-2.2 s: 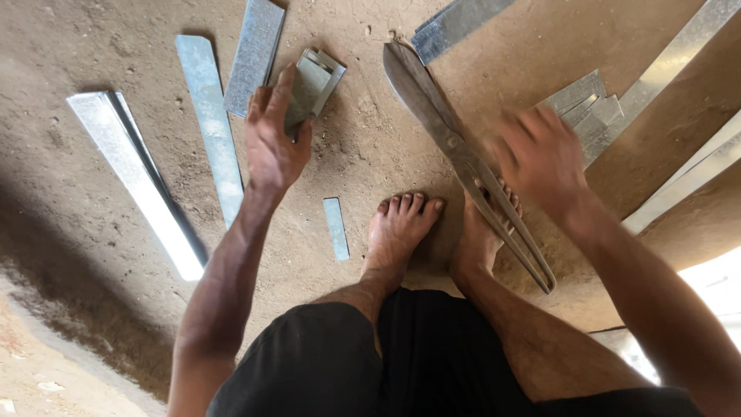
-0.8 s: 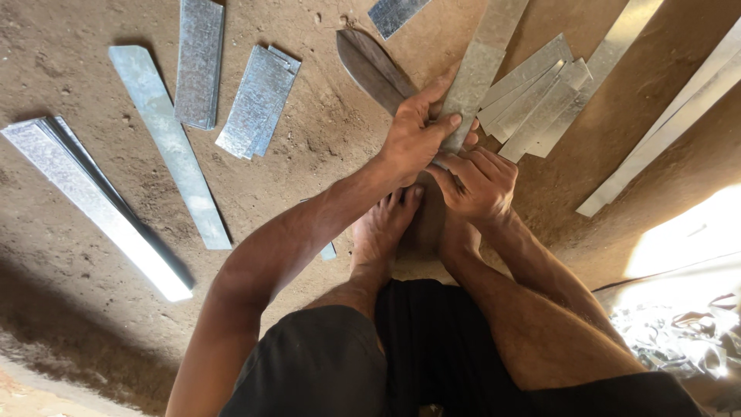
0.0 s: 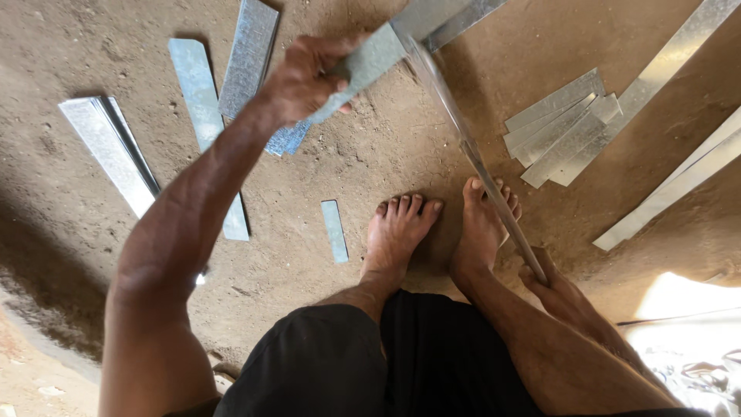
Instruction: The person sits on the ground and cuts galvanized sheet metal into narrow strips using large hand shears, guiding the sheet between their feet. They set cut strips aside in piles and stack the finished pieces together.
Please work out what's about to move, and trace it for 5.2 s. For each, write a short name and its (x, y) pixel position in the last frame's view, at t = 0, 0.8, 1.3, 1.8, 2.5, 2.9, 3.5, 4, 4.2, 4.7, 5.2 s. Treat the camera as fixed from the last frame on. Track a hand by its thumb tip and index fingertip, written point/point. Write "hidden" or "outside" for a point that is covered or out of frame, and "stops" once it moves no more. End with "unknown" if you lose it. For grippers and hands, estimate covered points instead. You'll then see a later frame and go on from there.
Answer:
large metal hand shears: (469, 148) (462, 146) (453, 148) (453, 148) (453, 148) (450, 149) (468, 139) (464, 140) (466, 139) (465, 137) (459, 139)
short metal template strip: (359, 72) (345, 97) (296, 98) (430, 120) (476, 118) (403, 41) (371, 78) (370, 79) (370, 81) (298, 100) (357, 178)
long galvanized metal strip: (428, 16) (460, 22) (479, 12) (476, 51) (494, 56) (438, 18) (439, 20) (438, 26) (428, 34) stops
stack of short metal pieces: (287, 137) (287, 137) (287, 137) (287, 137) (287, 137) (287, 137) (287, 137) (287, 137) (287, 137) (287, 137) (278, 92)
left hand: (350, 76)/(368, 36) (336, 116)/(343, 76) (302, 126)/(274, 89) (450, 100)/(449, 55) (470, 132)/(465, 75) (381, 54)/(397, 30) (362, 77)/(378, 41) (367, 83)/(382, 40) (362, 86)/(378, 45) (287, 124)/(267, 82) (316, 124)/(279, 84)
right hand: (485, 200)/(507, 199) (509, 251)/(528, 256) (455, 73)/(431, 51) (441, 178)/(428, 170) (445, 186)/(461, 169) (492, 246)/(523, 228) (516, 269)/(524, 265) (519, 260)/(524, 258) (509, 257)/(521, 262) (514, 251)/(525, 262) (500, 257)/(520, 260)

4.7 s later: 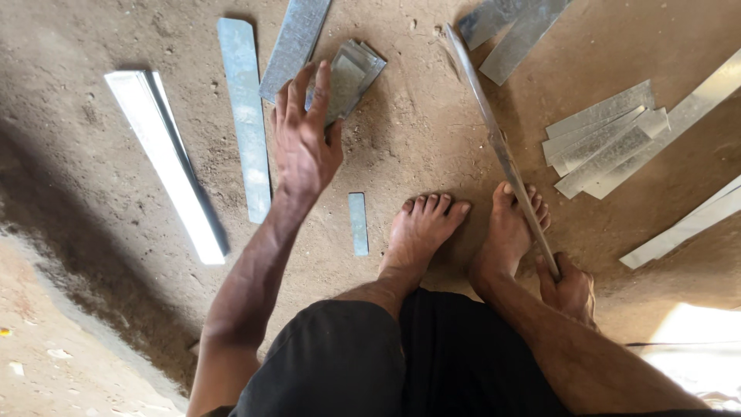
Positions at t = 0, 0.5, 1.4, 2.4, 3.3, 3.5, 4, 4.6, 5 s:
short metal template strip: (339, 88) (383, 175) stops
stack of short metal pieces: (357, 72) (336, 77) (259, 43) (346, 121) (424, 227) (455, 200) (458, 155) (472, 159) (476, 156)
left hand: (327, 111)/(317, 66) (354, 114)/(324, 71) (289, 54)/outside (371, 117)/(360, 69) (433, 207)/(441, 165) (447, 219)/(451, 173) (469, 186)/(470, 162) (473, 194)/(477, 152) (475, 188)/(481, 147)
right hand: (538, 258)/(548, 270) (524, 262)/(544, 268) (527, 242)/(543, 219) (524, 219)/(537, 178) (426, 221)/(420, 193) (450, 204)/(451, 171) (462, 167)/(479, 121) (468, 167)/(482, 123) (471, 158)/(484, 117)

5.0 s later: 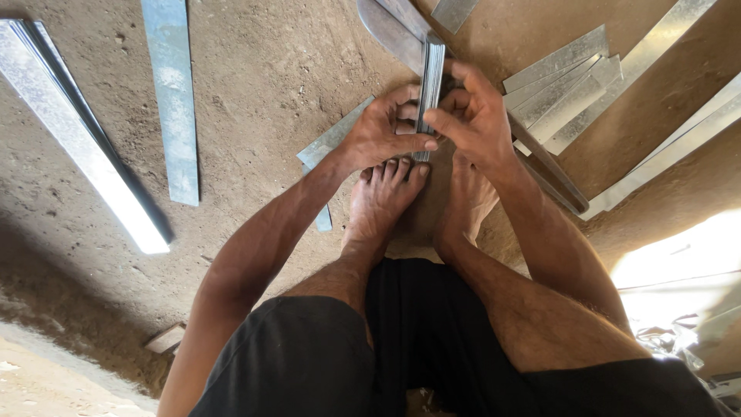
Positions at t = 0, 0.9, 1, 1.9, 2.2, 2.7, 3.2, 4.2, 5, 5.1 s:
left hand: (433, 145)/(437, 99) (429, 137)/(429, 101) (429, 142)/(429, 103) (425, 131)/(429, 94) (426, 135)/(433, 97) (425, 133)/(431, 99) (425, 133)/(430, 96) (425, 136)/(429, 108) (425, 135)/(425, 115) (425, 136)/(425, 116)

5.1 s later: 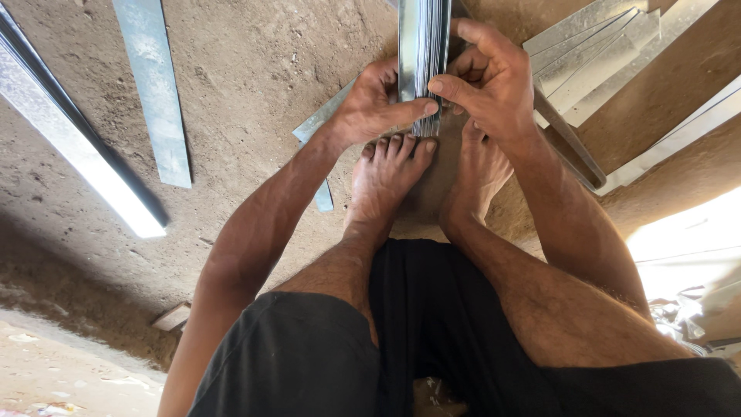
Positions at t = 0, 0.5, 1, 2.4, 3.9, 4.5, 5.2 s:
stack of short metal pieces: (425, 60) (429, 63) (430, 64) (441, 62) stops
right hand: (433, 82)/(449, 24) (438, 84)/(454, 27) (437, 87)/(454, 29) (439, 85)/(459, 67) (441, 85)/(460, 67) (437, 85)/(457, 73) (442, 81)/(463, 59)

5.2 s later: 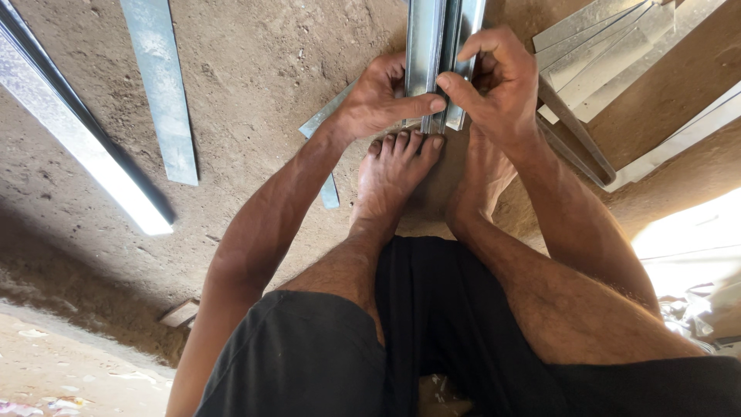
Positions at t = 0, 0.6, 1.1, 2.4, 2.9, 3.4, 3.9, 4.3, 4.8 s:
right hand: (444, 75)/(465, 53) (438, 76)/(461, 71) (439, 79)/(461, 70) (436, 78)/(455, 61) (438, 77)/(460, 64) (439, 76)/(462, 63) (438, 77)/(461, 65) (448, 73)/(452, 63) (434, 77)/(456, 73)

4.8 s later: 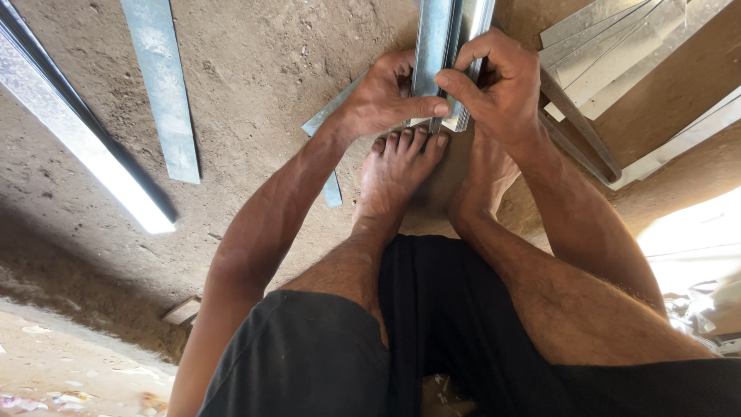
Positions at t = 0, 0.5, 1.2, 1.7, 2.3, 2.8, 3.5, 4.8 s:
right hand: (440, 75)/(463, 71) (442, 74)/(464, 69) (445, 75)/(467, 71) (450, 75)/(471, 72) (452, 75)/(471, 75) (469, 71)/(466, 56) (440, 81)/(458, 72) (441, 79)/(461, 73)

